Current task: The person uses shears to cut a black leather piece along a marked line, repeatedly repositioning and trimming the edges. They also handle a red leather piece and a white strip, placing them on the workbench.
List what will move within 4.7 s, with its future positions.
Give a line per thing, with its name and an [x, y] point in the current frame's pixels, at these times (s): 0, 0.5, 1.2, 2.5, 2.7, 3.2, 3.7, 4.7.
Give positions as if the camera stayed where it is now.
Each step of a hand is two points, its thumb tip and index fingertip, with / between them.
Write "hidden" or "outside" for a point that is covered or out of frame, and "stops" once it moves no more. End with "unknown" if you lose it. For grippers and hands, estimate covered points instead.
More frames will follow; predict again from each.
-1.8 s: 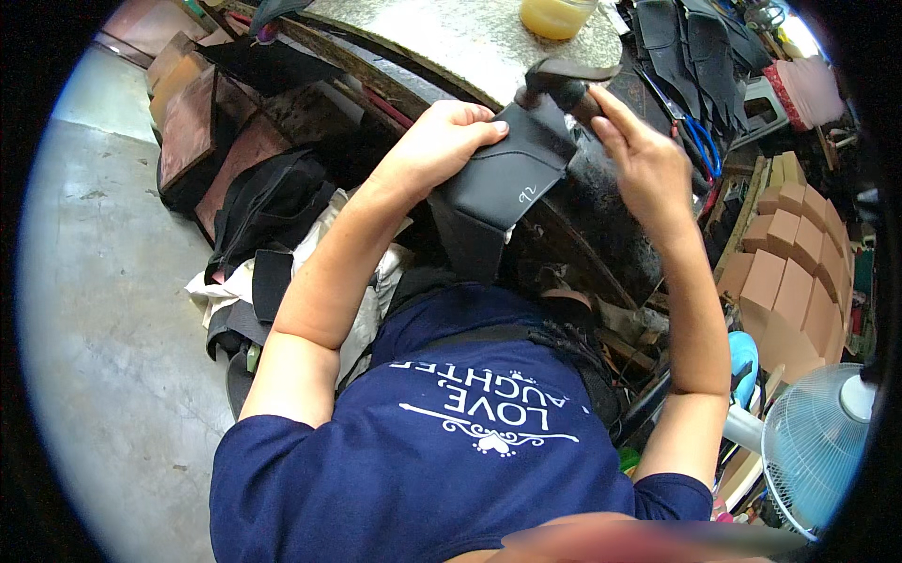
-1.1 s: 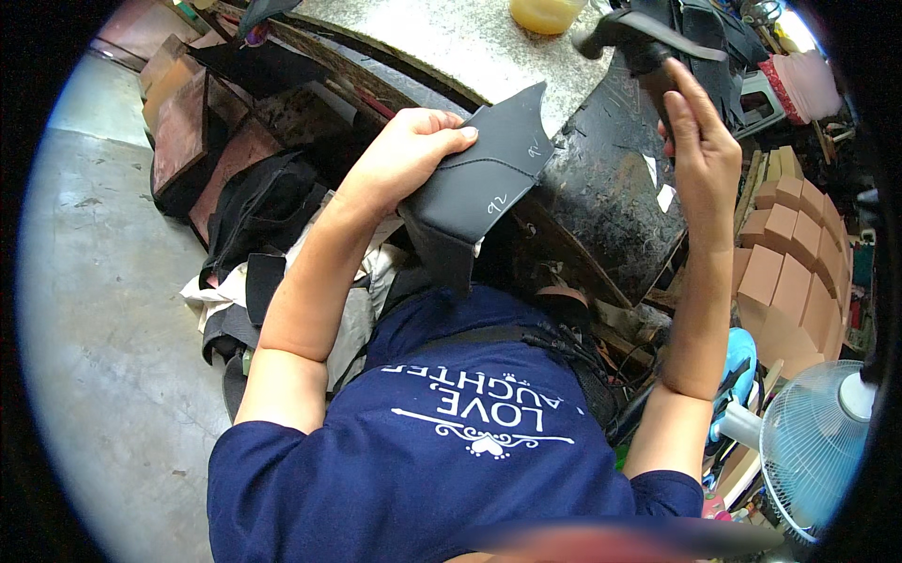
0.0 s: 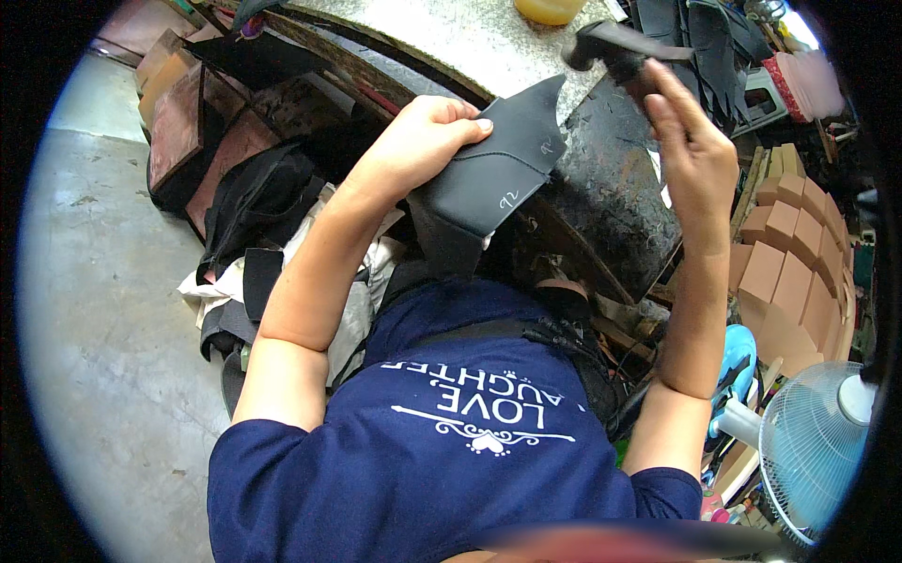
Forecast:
cobbler's hammer: [631, 70] [620, 78] [695, 84] [601, 95] [650, 84] [580, 84] [595, 78] [623, 156]
black leather piece marked 92: [488, 175] [485, 178] [495, 123] [499, 35] [505, 39] [500, 35] [502, 35] [561, 266]
left hand: [489, 127]/[487, 135] [485, 130]/[486, 137] [455, 118]/[462, 79] [467, 4]/outside [468, 5]/outside [466, 11]/[443, 0] [468, 8]/outside [494, 242]/[549, 229]
right hand: [652, 100]/[652, 67] [639, 106]/[638, 78] [711, 114]/[702, 86] [616, 109]/[613, 80] [659, 113]/[660, 81] [599, 102]/[597, 75] [615, 96]/[613, 63] [606, 250]/[587, 209]

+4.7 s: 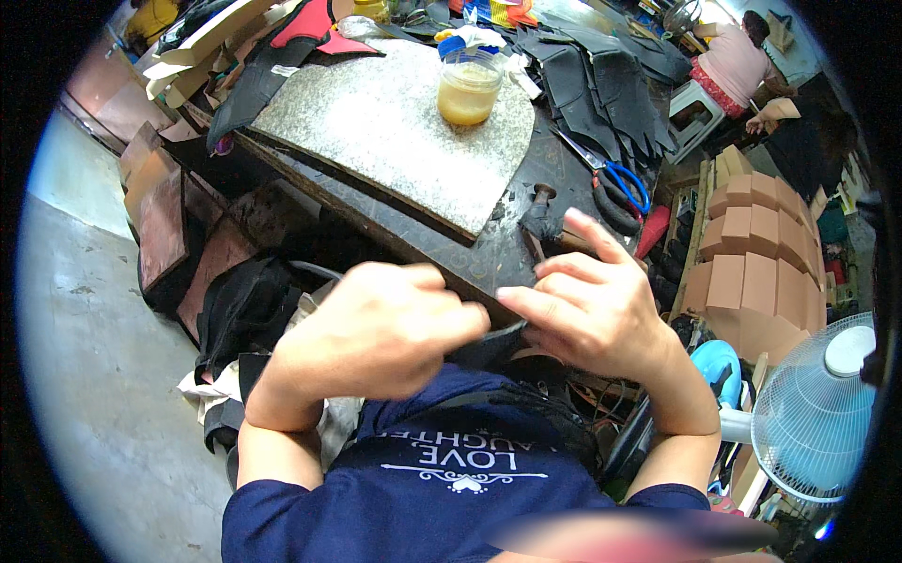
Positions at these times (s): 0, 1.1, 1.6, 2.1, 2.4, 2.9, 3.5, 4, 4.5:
black leather piece marked 913: [254, 87] [254, 87] [254, 87] [254, 87] [254, 87] [357, 85] [450, 237] [459, 257] [471, 273]
plastic jar of yellow glue: [468, 90] [464, 88] [461, 95] [463, 87] [452, 98] stops
blue jar lid with white wrapping: [468, 42] [454, 43] [453, 55] [463, 54] [472, 56] [472, 56] [472, 56] hidden hidden
left hand: [437, 336]/[477, 318] [477, 183]/[462, 146] [478, 153]/[440, 91] [483, 113]/[430, 52] [407, 90]/[363, 31] [352, 102]/[354, 92] [466, 277]/[471, 243] [459, 265]/[457, 232] [473, 289]/[465, 236]
right hand: [532, 323]/[505, 296] [462, 106]/[446, 23] [473, 99]/[448, 50] [482, 96]/[455, 51] [473, 140]/[483, 73] [464, 179]/[469, 158] [501, 220]/[490, 219] [501, 248]/[497, 249] [501, 243]/[501, 249]

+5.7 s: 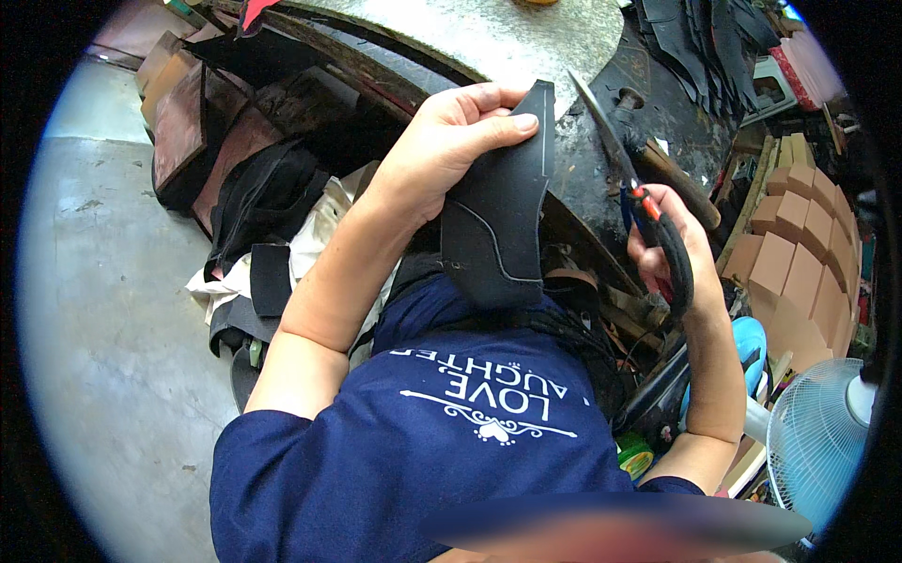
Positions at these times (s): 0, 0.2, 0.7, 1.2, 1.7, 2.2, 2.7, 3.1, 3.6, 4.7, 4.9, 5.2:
black leather piece marked 913: [500, 218] [500, 222] [505, 227] [509, 229] [519, 175] [528, 137] [435, 74] [434, 79] [407, 85] [406, 91] [402, 83] [433, 65]
shears with blue and black handles: [637, 197] [631, 211] [627, 215] [619, 214] [628, 197] [660, 144] [636, 209] [626, 221] [632, 219] [633, 220] [630, 217] [654, 202]
left hand: [534, 120]/[548, 101] [537, 129]/[553, 110] [538, 134]/[554, 113] [539, 139]/[554, 115] [402, 32]/[422, 31] [533, 303]/[580, 162] [476, 90]/[483, 76] [483, 103]/[495, 88] [459, 106]/[462, 74] [455, 112]/[457, 82] [454, 105]/[455, 73] [492, 109]/[490, 68]
right hand: [626, 255]/[626, 192] [647, 267]/[622, 209] [636, 285]/[620, 212] [611, 272]/[612, 213] [600, 263]/[616, 195] [613, 189]/[633, 146] [653, 249]/[609, 217] [658, 272]/[600, 232] [657, 268]/[605, 228] [658, 267]/[610, 230] [643, 253]/[612, 237] [679, 257]/[633, 219]

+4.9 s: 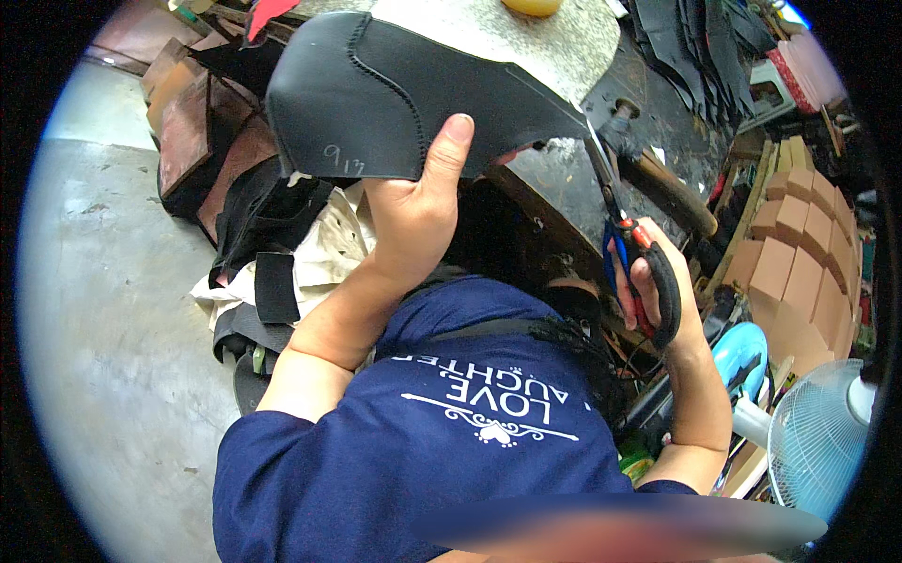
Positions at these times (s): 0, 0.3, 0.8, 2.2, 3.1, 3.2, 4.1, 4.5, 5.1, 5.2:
black leather piece marked 913: [402, 99] [438, 82] [494, 89] [515, 108] [581, 180] [564, 190] [479, 199] [465, 206] stops
shears with blue and black handles: [624, 225] [646, 211] [595, 262] [587, 277] [669, 147] [652, 169] [619, 237] [624, 244] stops
left hand: [453, 119]/[453, 88] [489, 123]/[487, 82] [465, 113]/[472, 70] [470, 126]/[493, 87] [550, 275]/[571, 221] [553, 253]/[562, 154] [476, 151]/[497, 127] [469, 149]/[495, 128] [468, 158]/[492, 134] [463, 156]/[486, 134]
right hand: [638, 260]/[609, 245] [673, 263]/[630, 227] [636, 308]/[613, 258] [640, 320]/[614, 269] [634, 208]/[645, 164] [605, 221]/[629, 173] [662, 285]/[621, 251] [676, 290]/[626, 256] [684, 295]/[626, 264] [670, 291]/[624, 259]

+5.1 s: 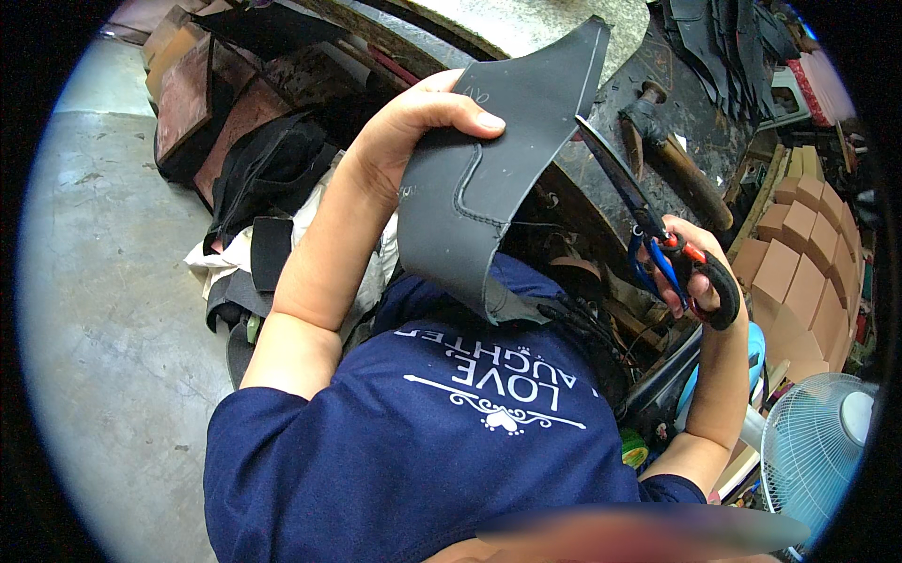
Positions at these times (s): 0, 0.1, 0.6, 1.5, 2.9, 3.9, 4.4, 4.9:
black leather piece marked 913: [472, 183] [474, 183] [476, 140] [554, 47] [603, 56] [594, 58] [396, 67] [434, 101]
shears with blue and black handles: [658, 236] [658, 236] [717, 129] [702, 106] stops
left hand: [493, 123]/[518, 101] [488, 120]/[511, 101] [467, 52]/[500, 53] outside outside [542, 55]/[514, 103] [379, 58]/[381, 39] [410, 81]/[412, 53]
right hand: [706, 288]/[643, 249] [691, 282]/[641, 244] [714, 149]/[723, 141] [664, 131]/[665, 68] outside [639, 35]/outside [493, 41]/outside [509, 67]/[491, 64]

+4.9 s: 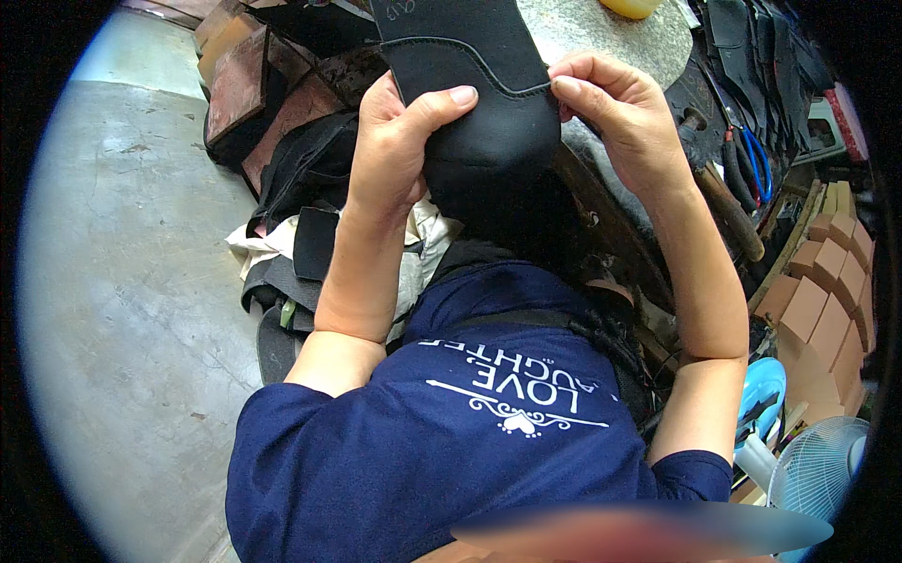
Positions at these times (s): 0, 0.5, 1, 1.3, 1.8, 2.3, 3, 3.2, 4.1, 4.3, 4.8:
black leather piece marked 913: [486, 113] [505, 105] [470, 89] [470, 87] [494, 82] [516, 112] [491, 66] [472, 60] [502, 74] [523, 82] [533, 86]
left hand: [467, 92]/[470, 65] [473, 79]/[483, 51] [407, 42]/[402, 31] [404, 41]/[395, 28] [422, 54]/[456, 32] [493, 94]/[487, 56] [474, 52]/[445, 18] [476, 62]/[449, 28] [501, 83]/[489, 44] [519, 94]/[509, 49] [528, 100]/[519, 55]
right hand: [559, 87]/[543, 82] [553, 95]/[531, 89] [605, 57]/[539, 62] [558, 92]/[573, 48] [570, 75]/[561, 74] [570, 83]/[549, 96] [652, 49]/[519, 58] [637, 44]/[527, 87] outside outside outside

